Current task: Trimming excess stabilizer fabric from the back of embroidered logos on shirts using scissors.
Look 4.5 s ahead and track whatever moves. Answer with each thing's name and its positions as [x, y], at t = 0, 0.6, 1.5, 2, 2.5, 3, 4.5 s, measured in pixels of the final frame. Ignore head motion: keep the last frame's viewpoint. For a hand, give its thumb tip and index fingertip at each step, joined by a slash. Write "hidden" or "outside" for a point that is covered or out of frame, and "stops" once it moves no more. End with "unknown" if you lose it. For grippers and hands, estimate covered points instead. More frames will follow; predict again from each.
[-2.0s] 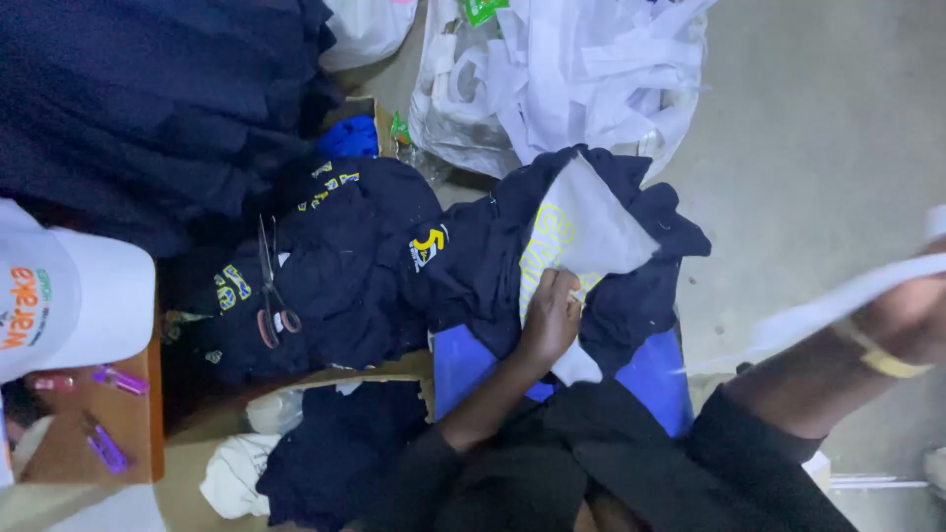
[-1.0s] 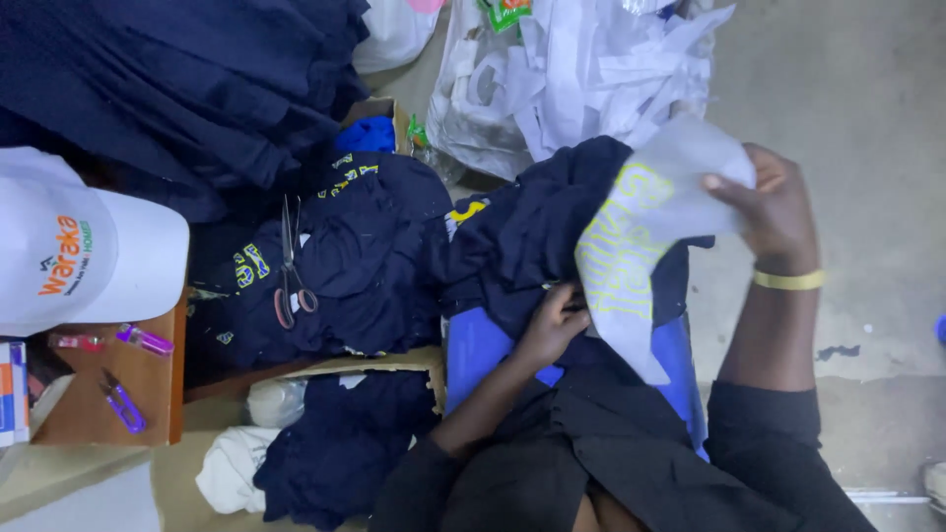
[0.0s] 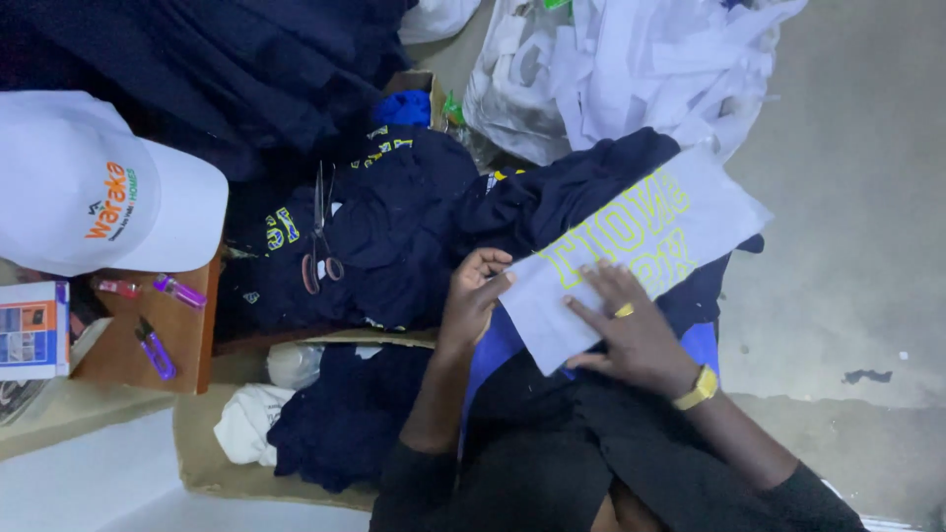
navy shirt with white stabilizer backing: [599, 229] [605, 229] [611, 240] [618, 241] [596, 242] [608, 240] [606, 235]
large scissors: [319, 236] [319, 236] [319, 236] [319, 236] [322, 252] [353, 297] [547, 367]
left hand: [511, 275]/[506, 259] [462, 277]/[457, 252] [328, 258]/[321, 264] [316, 276]/[293, 286] [352, 274]/[344, 269] [379, 296]/[354, 302] [533, 419]/[522, 410]
right hand: [565, 368]/[566, 299] [632, 314]/[610, 294] [611, 352]/[611, 338] [634, 317]/[663, 301] [601, 329]/[611, 308] [655, 366]/[621, 343] [636, 253]/[625, 280]

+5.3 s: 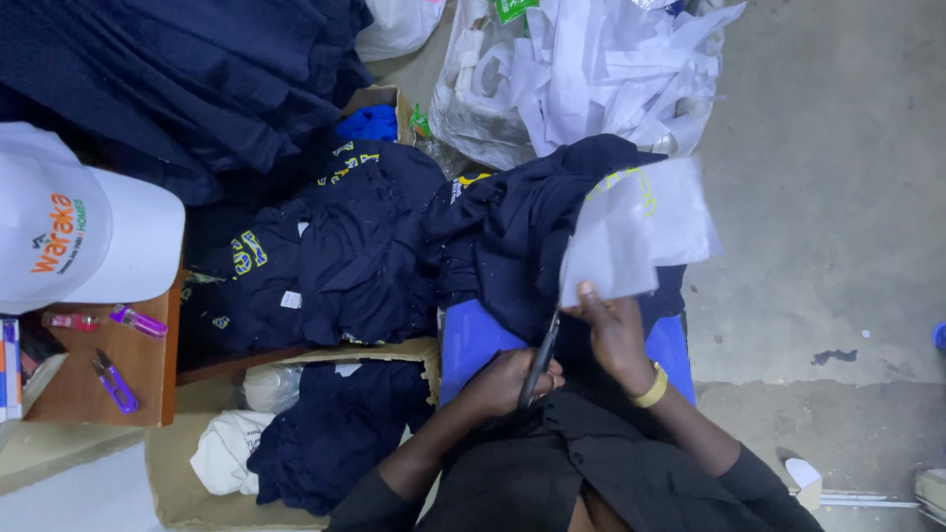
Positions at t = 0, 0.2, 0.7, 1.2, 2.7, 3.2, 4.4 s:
navy shirt with white stabilizer backing: [569, 236] [568, 235] [565, 229] [563, 226] [556, 187] [571, 245] [574, 261]
large scissors: [547, 347] [546, 341] [543, 321] [535, 313] [385, 142] [495, 300] [482, 236]
left hand: [555, 384]/[558, 384] [555, 382]/[561, 384] [529, 364]/[523, 361] [518, 363]/[504, 353] [478, 166]/[451, 158] [562, 329]/[549, 314] [520, 257]/[534, 262]
right hand: [587, 283]/[577, 303] [583, 296]/[572, 313] [566, 324]/[578, 315] [574, 300]/[579, 292] [596, 222]/[604, 216] [638, 227]/[645, 209] [531, 373]/[522, 347]

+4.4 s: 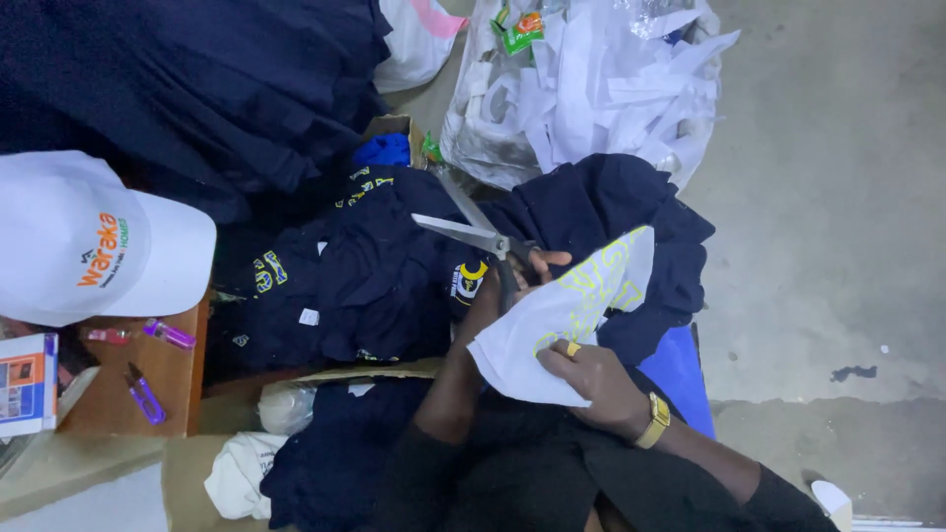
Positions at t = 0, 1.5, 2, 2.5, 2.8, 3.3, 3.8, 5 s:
navy shirt with white stabilizer backing: [584, 273] [558, 253] [539, 259] [541, 261] [553, 259] [559, 257] [555, 257] hidden
large scissors: [497, 245] [509, 378] [513, 368] [499, 351] [509, 350] [532, 361] [537, 345] hidden
left hand: [533, 270]/[546, 275] [489, 450]/[490, 424] [507, 416]/[500, 408] [473, 393]/[463, 381] [482, 394]/[473, 376] [524, 405]/[512, 400] [541, 372]/[525, 379] unknown
right hand: [546, 384]/[537, 359] [569, 320]/[580, 279] [555, 356]/[569, 303] [554, 337]/[569, 300] [579, 339]/[604, 298] [567, 360]/[574, 334] [568, 363]/[577, 356] [661, 208]/[686, 183]

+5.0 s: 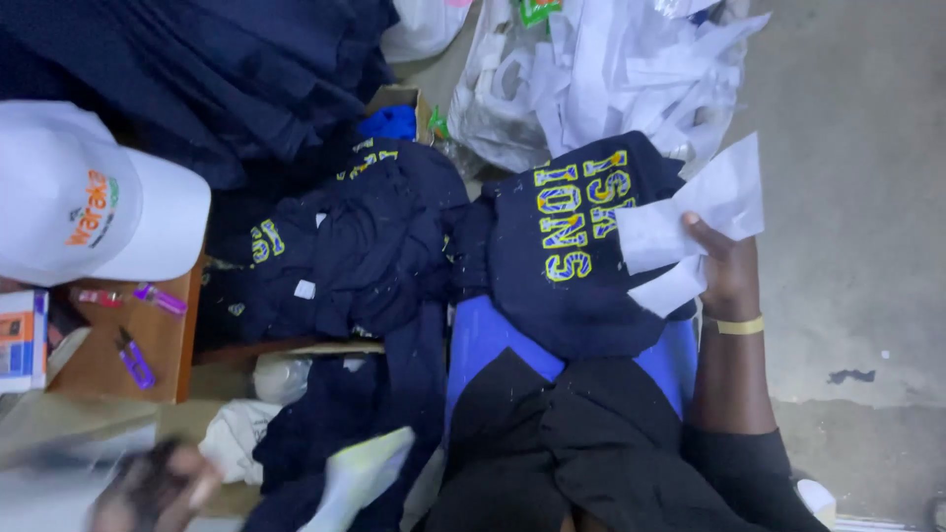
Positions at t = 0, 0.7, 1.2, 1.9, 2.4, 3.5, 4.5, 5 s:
navy shirt with ISK LIONS lettering: [576, 244] [576, 244] [585, 240] [592, 260] [588, 266] [593, 269] [601, 266] [613, 263]
large scissors: hidden [539, 375] [561, 373] [525, 377] stops
angular white stabilizer offcut: [692, 225] [646, 64] [646, 64] [646, 64] hidden hidden hidden hidden
right hand: [678, 200]/[706, 174] [667, 54]/[665, 65] [631, 219]/[640, 213] [636, 273]/[609, 248] [635, 279]/[603, 249] [630, 288]/[609, 255] [645, 283]/[619, 240] [656, 267]/[640, 244]

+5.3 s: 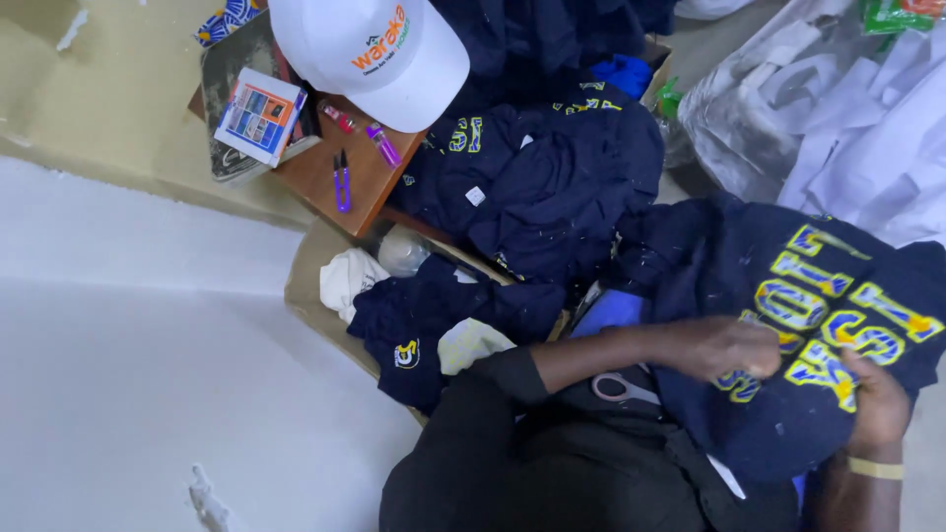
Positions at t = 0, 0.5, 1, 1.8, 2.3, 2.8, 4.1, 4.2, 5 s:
navy shirt with ISK LIONS lettering: [806, 325] [821, 354] [792, 339] [812, 346] [824, 343] [803, 350] [792, 345] [803, 347] [805, 342]
purple thread snips: [341, 182] [354, 176] [554, 243] [743, 308] [749, 303] [750, 306] [792, 314] [793, 309] [802, 311]
left hand: [763, 358]/[760, 368] [371, 169]/[354, 155] [545, 226]/[566, 224] [756, 316]/[791, 309] [753, 318]/[787, 306] [757, 315]/[789, 310] [781, 321]/[812, 303] [782, 311]/[813, 292] [793, 312]/[830, 299]
right hand: [842, 351]/[844, 335] [873, 388]/[888, 359] [873, 421]/[866, 371] [865, 388]/[849, 344] [881, 373]/[854, 330] [857, 385]/[835, 344] [815, 401]/[816, 350] [815, 406]/[814, 350] [805, 394]/[808, 349]

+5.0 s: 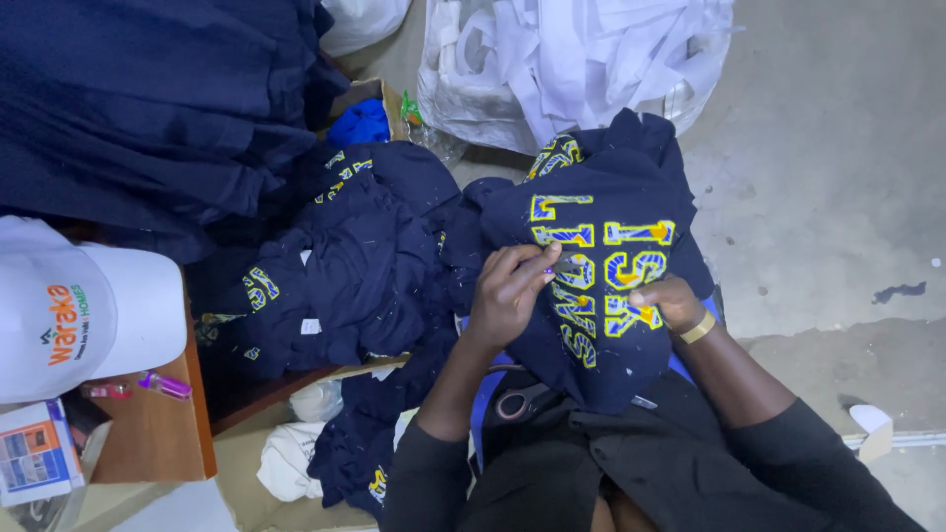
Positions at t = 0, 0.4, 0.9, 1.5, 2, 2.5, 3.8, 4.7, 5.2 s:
purple thread snips: [556, 267] [541, 252] [544, 243] [578, 302] [581, 306] [591, 306] [600, 326] [614, 340] [612, 347]
left hand: [551, 273]/[560, 248] [553, 266]/[568, 245] [549, 257]/[567, 249] [580, 312]/[587, 282] [578, 308]/[590, 286] [590, 308]/[600, 282] [598, 331]/[611, 307] [616, 349]/[620, 323] [612, 352]/[615, 324]
right hand: [626, 304]/[601, 270] [625, 298]/[604, 261] [628, 295]/[600, 262] [653, 261]/[629, 259] [660, 267]/[639, 275] [649, 264]/[635, 273] [669, 256]/[638, 282] [668, 260]/[637, 294] [679, 260]/[639, 302]

